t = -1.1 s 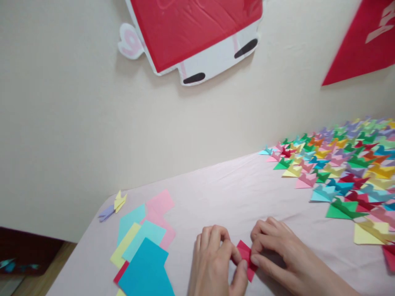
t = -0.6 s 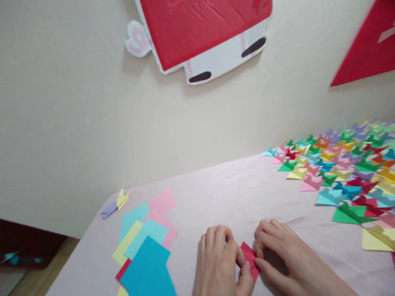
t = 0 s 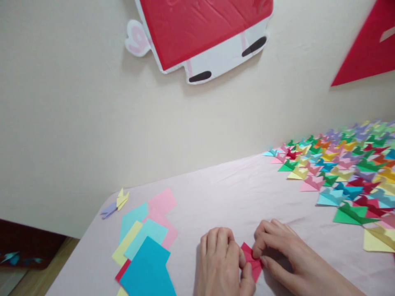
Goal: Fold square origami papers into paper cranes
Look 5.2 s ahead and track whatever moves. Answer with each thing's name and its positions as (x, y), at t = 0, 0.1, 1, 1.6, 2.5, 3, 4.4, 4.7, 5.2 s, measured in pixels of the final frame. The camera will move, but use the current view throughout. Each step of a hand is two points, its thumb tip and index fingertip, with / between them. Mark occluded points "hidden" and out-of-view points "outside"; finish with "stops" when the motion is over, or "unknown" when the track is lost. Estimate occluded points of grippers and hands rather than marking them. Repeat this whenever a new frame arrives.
red origami paper: (252, 261) (251, 260) (247, 260) (248, 263) (253, 253) (254, 255) (251, 251) stops
left hand: (233, 263)/(240, 264) (234, 263)/(241, 264) (238, 265)/(244, 256) (235, 272)/(242, 252) (232, 262)/(243, 250) (238, 264)/(252, 265) (254, 273)/(258, 266) stops
right hand: (262, 255)/(259, 265) (260, 257)/(258, 266) (255, 256)/(255, 263) (262, 257)/(254, 261) (259, 255)/(255, 262) (263, 261)/(264, 267) (257, 242)/(262, 253) stops

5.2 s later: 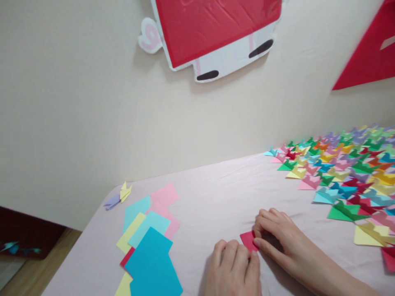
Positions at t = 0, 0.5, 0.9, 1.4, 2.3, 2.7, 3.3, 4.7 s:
red origami paper: (250, 242) (251, 242) (251, 242) (254, 242) (258, 260) (259, 257) stops
left hand: (253, 263)/(256, 255) (256, 266)/(254, 254) (255, 268)/(254, 256) (256, 272)/(249, 259) (259, 263)/(254, 254) (261, 258)/(258, 264) (244, 249)/(247, 256) (244, 257)/(249, 260)
right hand: (255, 235)/(259, 245) (258, 239)/(256, 241) (262, 239)/(255, 239) (264, 235)/(256, 239) (261, 246)/(261, 258) (261, 246)/(261, 260) (263, 258)/(266, 268) (266, 255)/(264, 262)

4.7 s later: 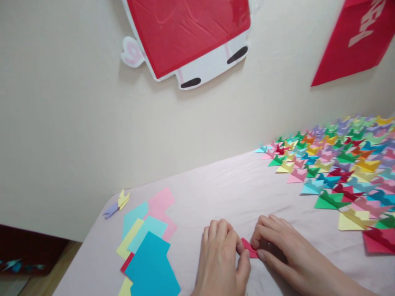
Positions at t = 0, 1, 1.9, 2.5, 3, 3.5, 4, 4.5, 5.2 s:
red origami paper: (250, 249) (247, 250) (247, 250) (250, 253) (247, 245) (251, 250) (254, 256) (256, 254) (261, 261)
left hand: (238, 252)/(242, 255) (239, 255)/(246, 249) (240, 258)/(246, 251) (236, 264)/(249, 252) (237, 241)/(241, 248) (245, 245)/(243, 252) (249, 262)/(244, 239) (258, 267)/(246, 233) (255, 255)/(255, 255)
right hand: (258, 248)/(257, 255) (257, 249)/(254, 255) (265, 255)/(254, 254) (277, 265)/(257, 255) (254, 242)/(256, 251) (252, 254)/(258, 260) (258, 256)/(260, 259) (264, 256)/(264, 258) (259, 255)/(261, 253)

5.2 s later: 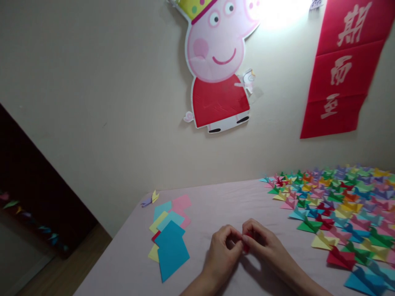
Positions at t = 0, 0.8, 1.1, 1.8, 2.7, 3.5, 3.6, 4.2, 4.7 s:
red origami paper: (245, 244) (244, 246) (244, 248) (246, 245) (244, 244) (244, 245) (243, 244) (244, 243) (239, 224)
left hand: (242, 242)/(243, 243) (235, 247)/(243, 241) (233, 252)/(245, 251) (238, 240)/(243, 244) (238, 231)/(239, 239) (238, 230)/(240, 238) (238, 229)/(241, 238) (238, 227)/(242, 236) (237, 222)/(233, 216)
right hand: (242, 235)/(246, 240) (254, 244)/(245, 245) (248, 243)/(245, 252) (255, 236)/(252, 242) (249, 240)/(246, 239) (248, 236)/(246, 239) (249, 238)/(246, 239) (250, 239)/(247, 239) (247, 226)/(250, 228)

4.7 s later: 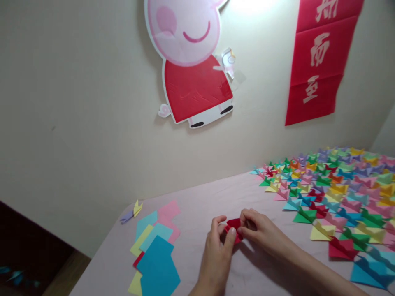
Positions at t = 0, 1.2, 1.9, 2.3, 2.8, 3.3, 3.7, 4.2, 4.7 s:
red origami paper: (234, 229) (236, 240) (234, 240) stops
left hand: (231, 228)/(226, 219) (237, 240)/(234, 224) (235, 231)/(236, 229) (234, 230)/(236, 232) (229, 235)/(231, 228) (256, 270)/(238, 239) (256, 277)/(235, 241) (238, 290)/(224, 253) (257, 278)/(238, 243)
right hand: (242, 230)/(245, 232) (235, 230)/(237, 235) (235, 227)/(235, 231) (236, 225)/(238, 231) (238, 226)/(242, 236) (239, 228)/(239, 230) (244, 227)/(234, 219) stops

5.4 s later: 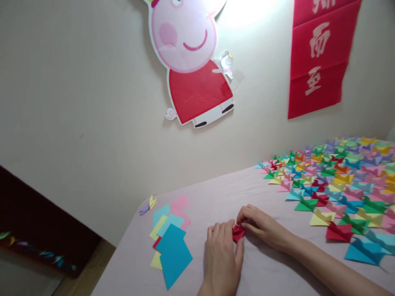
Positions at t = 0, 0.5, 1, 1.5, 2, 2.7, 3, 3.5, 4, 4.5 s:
red origami paper: (238, 233) (247, 241) (245, 240) (243, 239) (250, 240) (248, 242) (246, 243) (244, 242) (244, 240) (241, 237)
left hand: (237, 239)/(238, 225) (239, 243)/(249, 242) (239, 249)/(247, 244) (241, 243)/(247, 244) (244, 238)/(247, 240) (246, 233)/(245, 236) (239, 232)/(243, 235) (240, 225)/(243, 232) (241, 227)/(242, 234) (242, 243)/(243, 232)
right hand: (243, 224)/(240, 228) (244, 220)/(239, 221) (254, 249)/(249, 244) (248, 237)/(249, 244) (253, 232)/(254, 240) (249, 232)/(252, 237) (251, 235)/(250, 236) (245, 233)/(248, 235) stops

